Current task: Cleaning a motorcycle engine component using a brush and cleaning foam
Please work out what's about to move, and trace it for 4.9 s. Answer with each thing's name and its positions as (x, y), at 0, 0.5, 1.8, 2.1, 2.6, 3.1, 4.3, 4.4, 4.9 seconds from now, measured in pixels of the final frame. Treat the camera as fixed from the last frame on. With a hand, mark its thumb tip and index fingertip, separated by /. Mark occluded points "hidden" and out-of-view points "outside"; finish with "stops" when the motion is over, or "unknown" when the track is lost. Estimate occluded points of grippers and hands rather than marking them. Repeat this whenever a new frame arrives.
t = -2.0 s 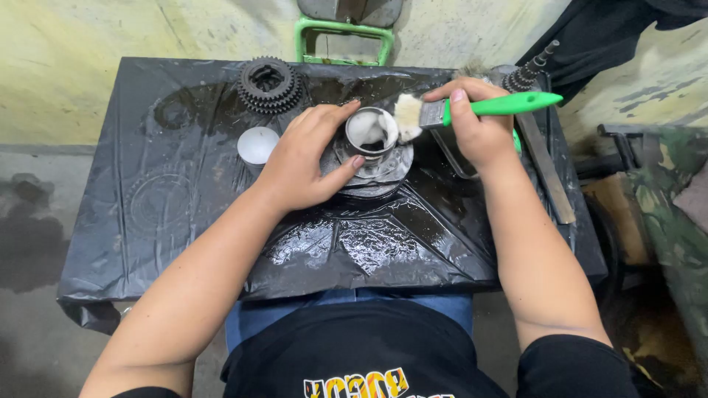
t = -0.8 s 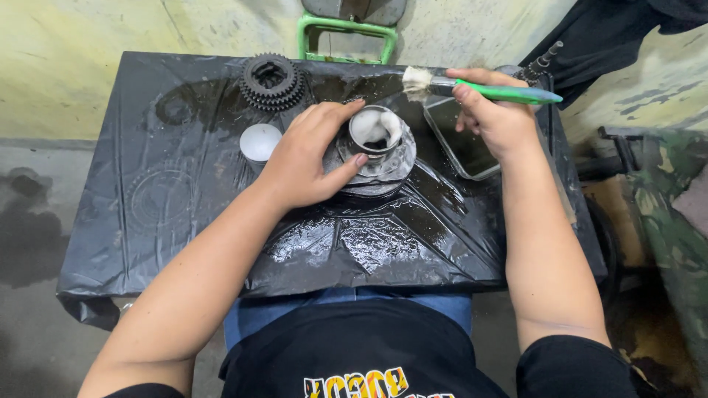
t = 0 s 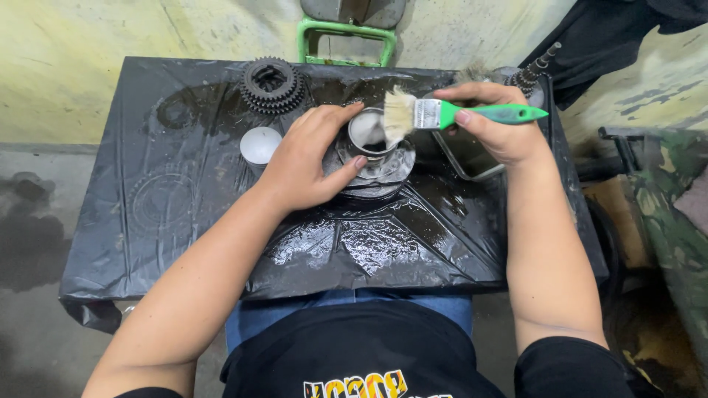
green-handled paintbrush with pale bristles: (458, 115) (454, 99) (476, 103) (468, 96) (447, 125) (475, 116) (470, 93) (463, 92) (438, 117)
right hand: (454, 110)/(445, 91) (452, 110)/(442, 73) (489, 97)/(465, 85) (478, 104)/(470, 82) (495, 113)/(460, 132) (516, 84)/(480, 123) (489, 92)/(474, 71) (486, 98)/(471, 83) (477, 114)/(452, 119)

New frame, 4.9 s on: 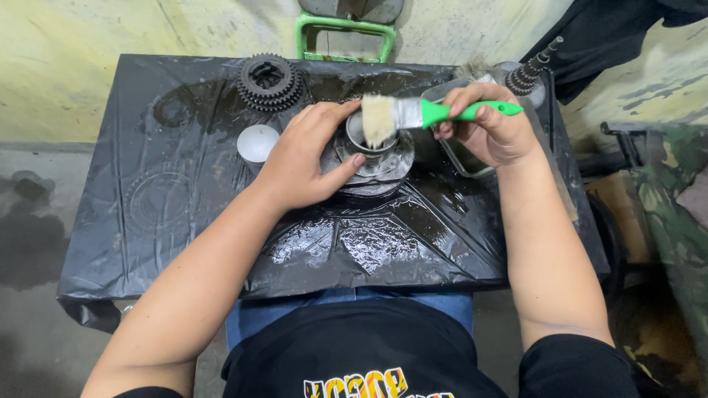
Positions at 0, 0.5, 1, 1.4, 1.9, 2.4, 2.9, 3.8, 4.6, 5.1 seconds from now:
green-handled paintbrush with pale bristles: (437, 113) (470, 111) (451, 86) (460, 105) (452, 92) (440, 119) (473, 86) (459, 95) (470, 94) (474, 97)
right hand: (477, 109)/(452, 114) (507, 71)/(483, 107) (482, 99)/(469, 82) (481, 99)/(472, 94) (477, 109)/(470, 89) (475, 100)/(452, 117) (504, 73)/(482, 58) (486, 96)/(474, 86) (500, 84)/(486, 83) (501, 79)/(487, 89)

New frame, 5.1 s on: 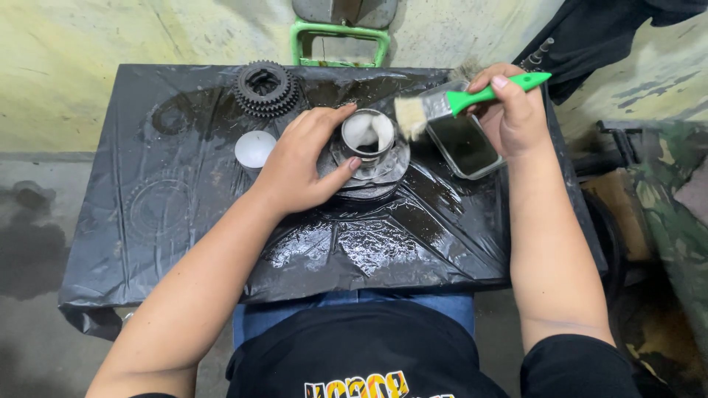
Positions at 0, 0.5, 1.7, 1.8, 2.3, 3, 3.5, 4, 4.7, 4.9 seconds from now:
green-handled paintbrush with pale bristles: (467, 99) (439, 118) (467, 88) (470, 80) (489, 89) (505, 78) (515, 64) (554, 56) (502, 82) (501, 78)
right hand: (493, 80)/(479, 91) (457, 120)/(451, 106) (490, 80)/(479, 79) (488, 78)/(479, 68) (491, 63)/(507, 89) (523, 50)/(517, 71) (553, 53)/(532, 81) (590, 55)/(562, 60) (525, 63)/(512, 74) (530, 59)/(515, 72)

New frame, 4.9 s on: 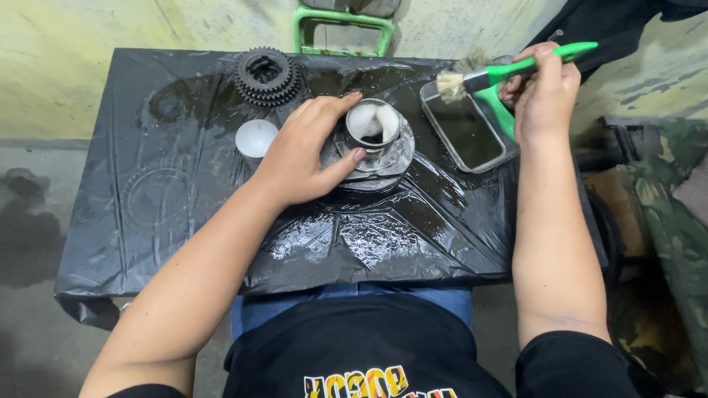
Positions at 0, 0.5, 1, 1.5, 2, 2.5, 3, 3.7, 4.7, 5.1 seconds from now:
green-handled paintbrush with pale bristles: (509, 70) (482, 88) (483, 101) (467, 96) (460, 122) (463, 117) (447, 135) (461, 105) (473, 101) (462, 127)
right hand: (539, 50)/(524, 64) (510, 70)/(493, 74) (506, 67)/(488, 87) (476, 77)/(468, 89) (469, 97)/(461, 113) (474, 92)/(462, 108) (456, 106)/(443, 121) (477, 75)/(458, 97) (488, 69)/(470, 95) (471, 96)/(460, 120)

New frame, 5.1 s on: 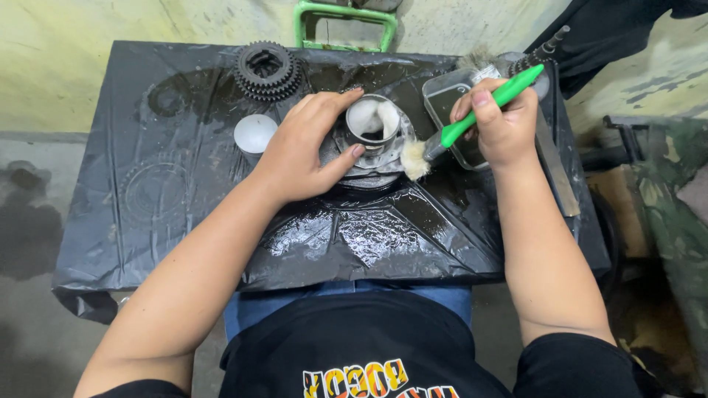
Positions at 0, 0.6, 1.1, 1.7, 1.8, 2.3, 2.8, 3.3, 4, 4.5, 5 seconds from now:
green-handled paintbrush with pale bristles: (465, 124) (471, 99) (460, 122) (463, 115) (470, 99) (459, 130) (454, 99) (461, 107) (444, 137) (410, 162) (446, 148)
right hand: (474, 91)/(463, 117) (485, 68)/(470, 92) (479, 89)/(458, 115) (485, 76)/(461, 106) (491, 70)/(466, 93) (478, 95)/(456, 124) (472, 76)/(459, 89) (487, 82)/(461, 104) (461, 100)/(441, 127) (412, 144)/(408, 153) (460, 112)/(446, 137)

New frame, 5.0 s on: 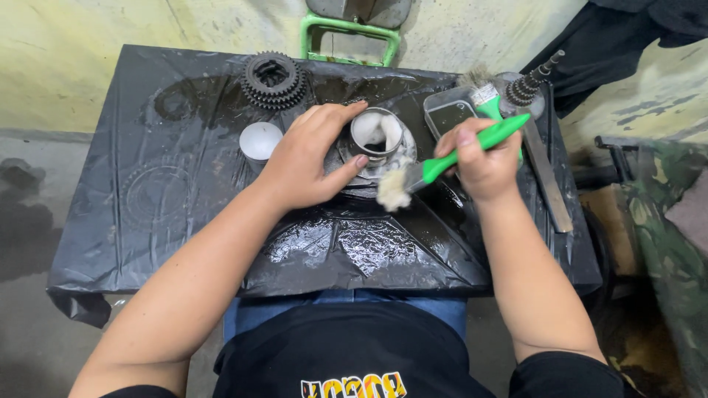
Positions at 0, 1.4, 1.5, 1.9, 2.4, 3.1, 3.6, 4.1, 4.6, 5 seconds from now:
green-handled paintbrush with pale bristles: (446, 163) (428, 208) (431, 214) (444, 210) (461, 206) (421, 220) (420, 216) (452, 202) (417, 206) (416, 208)
left hand: (364, 158)/(365, 107) (366, 158)/(366, 106) (372, 165)/(369, 108) (401, 161)/(403, 115) (402, 159)/(396, 134) (406, 158)/(406, 132) (405, 147)/(403, 135) (435, 124)/(395, 111) (418, 135)/(389, 126) (404, 98)/(381, 120)
right hand: (460, 128)/(447, 152) (421, 216)/(425, 208) (415, 210)/(417, 207) (434, 194)/(427, 191) (464, 185)/(445, 192) (410, 213)/(396, 205) (414, 208)/(401, 199) (446, 183)/(432, 196) (413, 197)/(401, 191) (410, 197)/(411, 199)

